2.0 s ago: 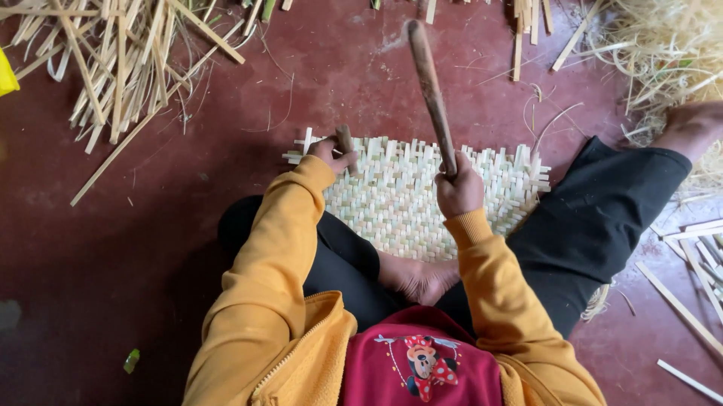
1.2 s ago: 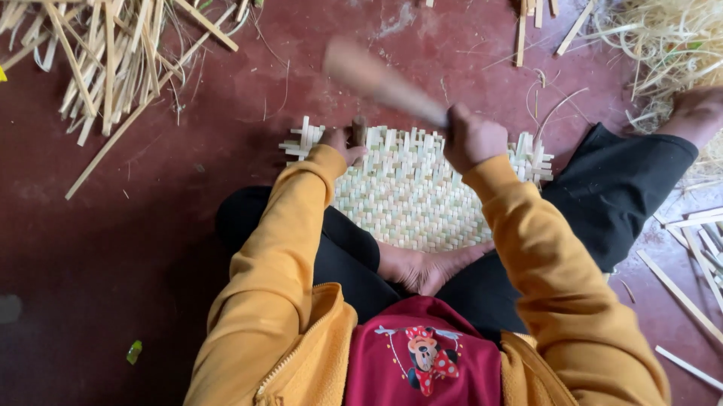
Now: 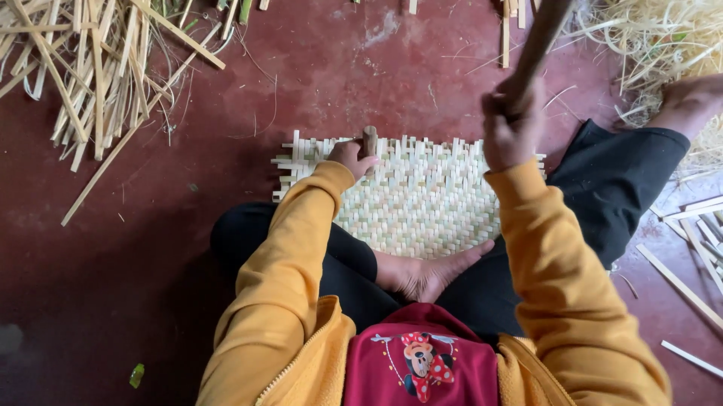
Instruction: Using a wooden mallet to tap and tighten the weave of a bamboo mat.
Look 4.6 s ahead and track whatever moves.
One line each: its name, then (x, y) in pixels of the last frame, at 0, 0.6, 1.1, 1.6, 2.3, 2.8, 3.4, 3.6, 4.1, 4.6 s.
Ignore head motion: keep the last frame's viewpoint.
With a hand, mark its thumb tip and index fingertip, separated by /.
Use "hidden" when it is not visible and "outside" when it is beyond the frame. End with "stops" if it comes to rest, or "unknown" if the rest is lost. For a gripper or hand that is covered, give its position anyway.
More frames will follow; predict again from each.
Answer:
long wooden mallet: (542, 34) (398, 123) (579, 58) (663, 128) (424, 140) (504, 105) (555, 69) (445, 142) (645, 62) (536, 108)
small wooden wedge: (369, 144) (367, 143) (388, 143) (390, 143) (394, 146) (406, 141) (402, 141) (399, 154) (409, 155) (420, 147)
left hand: (377, 159)/(366, 154) (376, 161)/(367, 156) (395, 157)/(386, 152) (394, 160)/(386, 157) (400, 163)/(392, 153) (410, 156)/(404, 142) (408, 161)/(398, 154) (405, 167)/(401, 156) (418, 164)/(409, 157) (426, 160)/(423, 142)
right hand: (487, 99)/(494, 107) (460, 154)/(462, 143) (524, 126)/(535, 138) (568, 140)/(588, 137) (481, 174)/(481, 174) (534, 171)/(548, 145) (554, 136)/(578, 102) (516, 154)/(512, 148) (598, 98)/(612, 84) (677, 91)/(691, 72)

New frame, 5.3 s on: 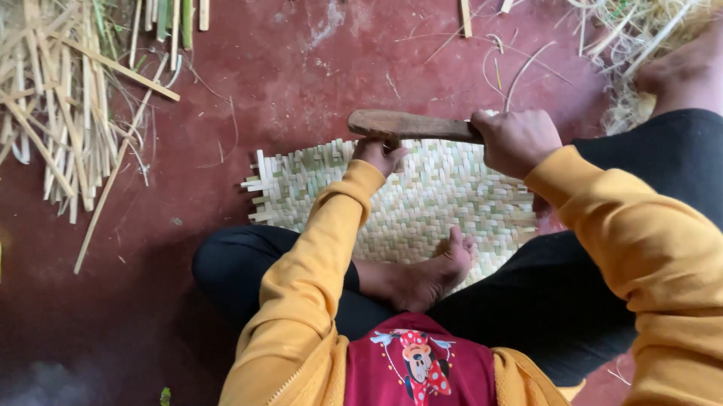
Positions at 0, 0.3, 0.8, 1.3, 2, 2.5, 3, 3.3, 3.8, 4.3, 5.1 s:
long wooden mallet: (418, 126) (542, 21) (596, 17) (581, 33) (466, 89) (683, 18) (478, 55) (462, 119) (623, 16) (662, 26) (688, 39)
small wooden wedge: (393, 148) (399, 141) (404, 133) (427, 133) (421, 134) (432, 135) (437, 134) (434, 138) (430, 140) (441, 136) (456, 128)
left hand: (404, 152)/(395, 141) (406, 153)/(399, 141) (411, 141)/(403, 144) (435, 146)/(420, 137) (432, 147)/(420, 135) (441, 142)/(429, 129) (448, 148)/(434, 126) (442, 149)/(436, 129) (439, 133)/(423, 136) (440, 141)/(445, 113) (453, 142)/(457, 119)
right hand: (503, 131)/(490, 115) (515, 78)/(520, 70) (596, 50)/(606, 35) (563, 96)/(570, 95) (539, 127)/(553, 118) (659, 60)/(680, 32) (550, 116)/(564, 103) (531, 131)/(543, 130) (641, 67)/(658, 64) (668, 66)/(686, 59) (670, 72)/(689, 66)

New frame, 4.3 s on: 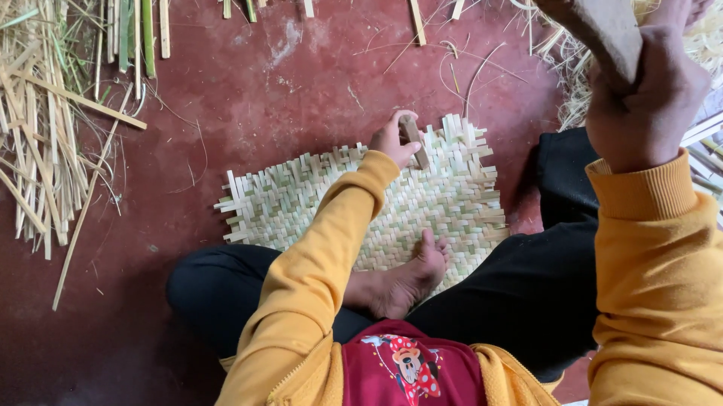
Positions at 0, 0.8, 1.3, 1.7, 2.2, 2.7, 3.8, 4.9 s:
long wooden mallet: (599, 23) (622, 33) (477, 49) (449, 85) (617, 32) (571, 41) (489, 113) (653, 37)
small wooden wedge: (413, 141) (428, 131) (423, 135) (421, 143) (441, 130) (442, 134) (467, 135) (428, 141)
left hand: (413, 146)/(415, 119) (426, 145)/(428, 123) (424, 149)/(420, 124) (426, 150)/(424, 125) (447, 138)/(434, 118) (449, 140)/(441, 123) (472, 140)/(465, 132) (431, 148)/(424, 135)
right hand: (610, 59)/(623, 52) (611, 65)/(626, 58) (535, 98)/(543, 97) (528, 112)/(535, 115) (605, 68)/(607, 40) (576, 87)/(583, 77) (570, 142)/(568, 142) (612, 68)/(622, 61)

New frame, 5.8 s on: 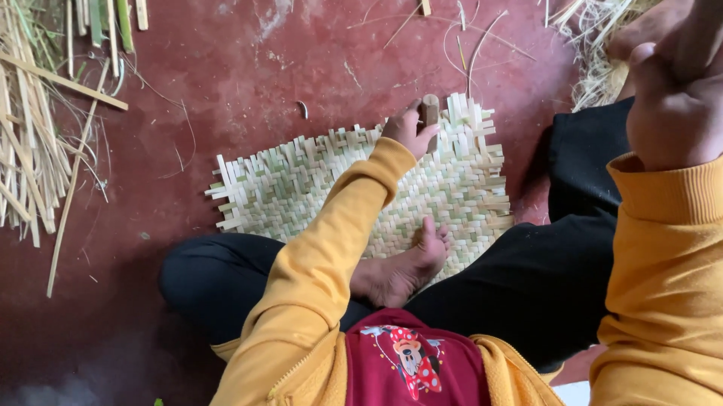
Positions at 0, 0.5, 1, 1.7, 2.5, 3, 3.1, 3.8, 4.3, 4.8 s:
long wooden mallet: (700, 28) (474, 75) (450, 87) (665, 25) (431, 109) (516, 11) (521, 10) (404, 66) (418, 44) (443, 18)
small wooden wedge: (430, 118) (432, 116) (427, 123) (404, 130) (408, 135) (387, 131) (387, 134) (390, 132) (387, 132) (378, 127)
left hand: (434, 128)/(424, 107) (436, 130)/(429, 108) (429, 133)/(421, 119) (410, 137)/(400, 123) (411, 144)/(406, 134) (395, 136)/(389, 125) (393, 143)/(387, 123) (396, 142)/(380, 122) (390, 142)/(384, 124) (381, 133)/(376, 128)
right hand: (646, 46)/(638, 49) (565, 105)/(568, 94) (533, 109)/(541, 111) (612, 50)/(625, 53) (503, 121)/(515, 125) (540, 80)/(542, 60) (540, 81)/(542, 63) (490, 105)/(496, 95) (481, 108)/(484, 106) (498, 85)/(498, 72)

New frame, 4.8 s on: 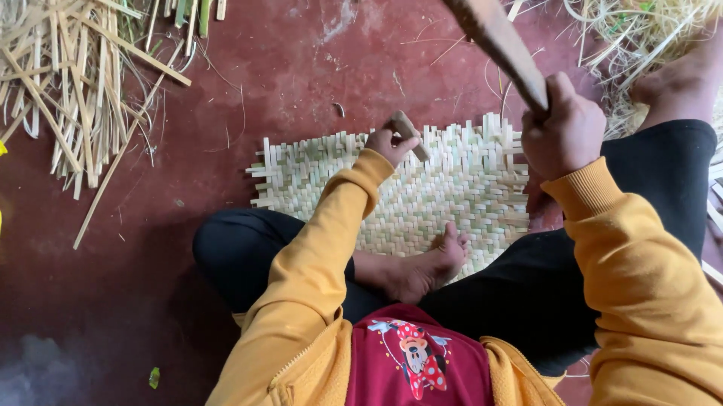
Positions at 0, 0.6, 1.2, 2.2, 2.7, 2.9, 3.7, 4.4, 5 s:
long wooden mallet: (499, 39) (524, 40) (497, 47) (429, 71) (408, 129) (428, 64) (480, 44) (491, 42) (422, 71)
small wooden wedge: (410, 135) (398, 143) (401, 142) (385, 143) (388, 151) (373, 146) (356, 140) (346, 149) (347, 148)
left hand: (413, 141)/(408, 136) (406, 151)/(400, 132) (408, 152)/(395, 148) (392, 155)/(379, 139) (396, 158)/(385, 144) (384, 157)/(374, 141) (364, 155)/(357, 136) (354, 162)/(342, 141) (355, 161)/(343, 142)
right hand: (540, 109)/(543, 97) (544, 104)/(546, 98) (512, 115)/(518, 104) (476, 135)/(482, 131) (475, 155)/(478, 146) (480, 134)/(487, 122) (468, 125)/(477, 123) (453, 115)/(462, 99) (440, 138)/(445, 131)

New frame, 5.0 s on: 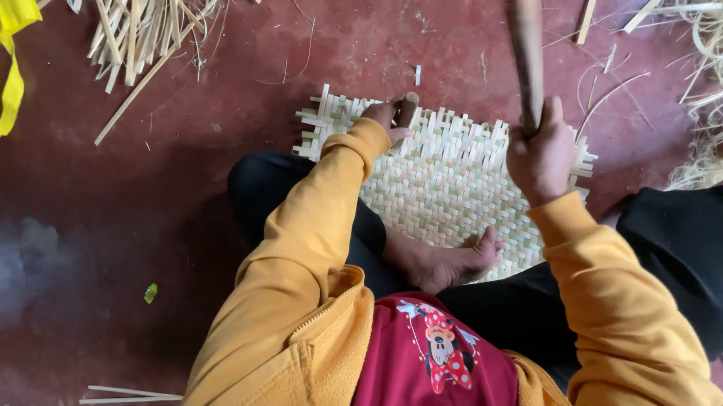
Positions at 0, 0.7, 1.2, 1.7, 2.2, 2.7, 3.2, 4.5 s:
long wooden mallet: (528, 56) (533, 77) (432, 171) (418, 192) (422, 191) (433, 167) (501, 110) (506, 30)
small wooden wedge: (406, 115) (282, 80) (323, 95) (339, 96) (352, 95) (351, 92) (353, 95) (335, 95)
left hand: (410, 131)/(402, 107) (289, 75)/(278, 68) (331, 97)/(326, 82) (349, 102)/(343, 88) (364, 106)/(348, 73) (356, 105)/(350, 80) (362, 107)/(347, 77) (340, 97)/(338, 88)
right hand: (516, 134)/(524, 129) (506, 163)/(529, 169) (459, 212)/(473, 210) (444, 232)/(453, 218) (451, 229)/(455, 213) (454, 207)/(461, 197) (472, 183)/(479, 168) (467, 88)/(492, 42)

